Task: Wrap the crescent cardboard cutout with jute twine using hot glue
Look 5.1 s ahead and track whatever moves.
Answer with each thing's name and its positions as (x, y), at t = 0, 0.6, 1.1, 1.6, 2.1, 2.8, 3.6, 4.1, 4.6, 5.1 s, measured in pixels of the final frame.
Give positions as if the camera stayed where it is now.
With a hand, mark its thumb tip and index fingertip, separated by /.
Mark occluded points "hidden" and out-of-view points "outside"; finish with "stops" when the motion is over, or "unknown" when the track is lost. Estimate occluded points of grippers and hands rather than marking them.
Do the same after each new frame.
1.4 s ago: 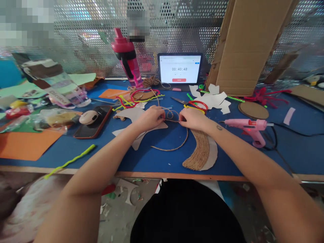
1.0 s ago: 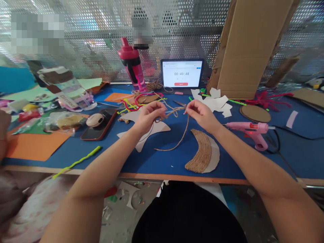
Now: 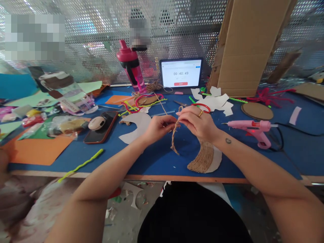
jute twine strand: (175, 128) (178, 134) (177, 123) (179, 118) (176, 114) (182, 122) (174, 119) (178, 123) (177, 123) (176, 126)
left hand: (180, 126)/(178, 127) (174, 131)/(182, 108) (159, 105)/(162, 101) (171, 124)/(178, 122) (171, 121)/(174, 113) (175, 122)/(177, 115) (174, 116)/(175, 120) (172, 112)/(172, 114) (171, 112)/(171, 112) (169, 112)/(169, 114)
right hand: (181, 121)/(179, 124) (183, 127)/(177, 130) (181, 121)/(178, 122) (190, 108)/(190, 108) (185, 113)/(181, 108) (181, 119)/(177, 117) (178, 146)/(178, 150) (193, 109)/(186, 108) (180, 131)/(171, 131) (182, 131)/(167, 126)

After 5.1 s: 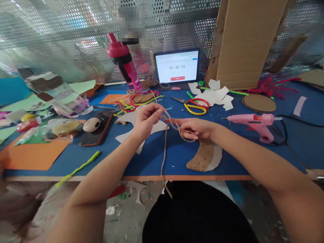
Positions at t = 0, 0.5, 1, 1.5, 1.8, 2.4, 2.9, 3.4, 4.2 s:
jute twine strand: (173, 124) (173, 124) (169, 130) (166, 122) (173, 128) (182, 107) (171, 138) (171, 108) (172, 116)
left hand: (164, 110)/(164, 112) (167, 111)/(165, 115) (175, 120)/(170, 128) (152, 109)/(152, 123) (171, 121)/(169, 130) (163, 110)/(167, 95) (169, 107)/(170, 110) (162, 93)/(164, 95) (156, 94)/(157, 96)
right hand: (179, 130)/(164, 125) (187, 120)/(170, 127) (181, 128)/(163, 136) (182, 122)/(171, 116) (192, 101)/(184, 94) (189, 102)/(177, 101) (172, 125)/(161, 122) (173, 101)/(170, 91) (179, 141)/(172, 139)

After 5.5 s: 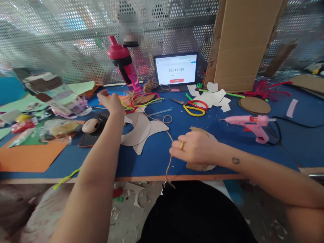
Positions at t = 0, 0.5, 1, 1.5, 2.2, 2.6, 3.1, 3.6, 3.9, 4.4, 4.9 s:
jute twine strand: (167, 128) (203, 115) (196, 154) (197, 148) (203, 148) (184, 137) stops
pink hot glue gun: (252, 123) (252, 123) (252, 123) (252, 123) (252, 119) (258, 128) (250, 132) (247, 131) (247, 131) (250, 133) (247, 131)
right hand: (177, 149)/(176, 153) (249, 96)/(256, 97) (211, 161)/(214, 162) (244, 155)/(249, 161) (244, 129)/(239, 126) (253, 144)/(246, 142) (247, 148)/(247, 150) (251, 143)/(250, 151) (249, 144)/(252, 149) (250, 146)/(247, 147) (250, 144)/(251, 147)

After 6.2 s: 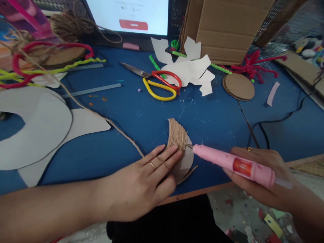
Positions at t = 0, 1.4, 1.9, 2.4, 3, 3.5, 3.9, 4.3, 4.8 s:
jute twine strand: (136, 145) (136, 145) (136, 145) (136, 145) (137, 147) (129, 148) (131, 146) stops
pink hot glue gun: (236, 165) (235, 166) (228, 162) (255, 139) (244, 119) (243, 117) stops
left hand: (168, 184)/(172, 180) (168, 186)/(173, 178) (168, 184)/(172, 177) (167, 186)/(173, 179) (166, 187)/(172, 180) (180, 175)/(172, 182) (182, 170)/(175, 176) (182, 168)/(177, 174) (181, 166)/(176, 173)
right hand: (230, 170)/(243, 176) (233, 170)/(247, 180) (231, 166)/(253, 185) (243, 148)/(242, 147) (257, 128)/(264, 120) (203, 153)/(195, 150) (202, 150)/(190, 146) (201, 146)/(190, 143) (196, 143)/(190, 139)

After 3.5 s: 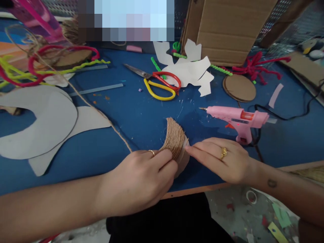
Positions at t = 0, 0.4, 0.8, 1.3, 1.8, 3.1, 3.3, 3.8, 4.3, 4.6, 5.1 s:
left hand: (173, 171)/(166, 179) (176, 167)/(170, 173) (176, 165)/(171, 171) (176, 164)/(171, 170) (179, 164)/(178, 161) (174, 161)/(185, 151) (175, 162)/(185, 151) (178, 165)/(187, 152) (173, 165)/(183, 153) (171, 165)/(182, 154) (174, 164)/(183, 154)
right hand: (198, 152)/(189, 148) (197, 149)/(186, 144) (196, 145)/(185, 141) (192, 142)/(186, 138) (188, 139)/(184, 137) (186, 133)/(184, 134) (185, 133)/(185, 134) (184, 134)/(184, 134) (185, 132)/(184, 133) (184, 139)/(184, 134) (184, 138)/(184, 133)

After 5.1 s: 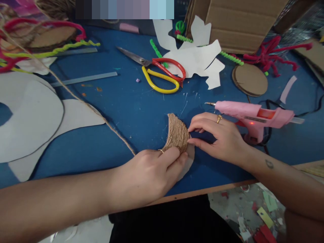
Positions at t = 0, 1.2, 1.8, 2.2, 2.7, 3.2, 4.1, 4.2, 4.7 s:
left hand: (179, 168)/(189, 155) (182, 170)/(184, 161) (181, 169)/(184, 160) (182, 170)/(185, 161) (182, 169)/(185, 162) (181, 170)/(182, 165) (182, 169)/(188, 159) stops
right hand: (189, 137)/(189, 132) (191, 138)/(190, 132) (190, 136)/(190, 131) (191, 134)/(191, 132) (191, 132)/(190, 132) (191, 129)/(191, 132) (187, 143)/(190, 139) (185, 146)/(189, 139) (185, 149)/(191, 138)

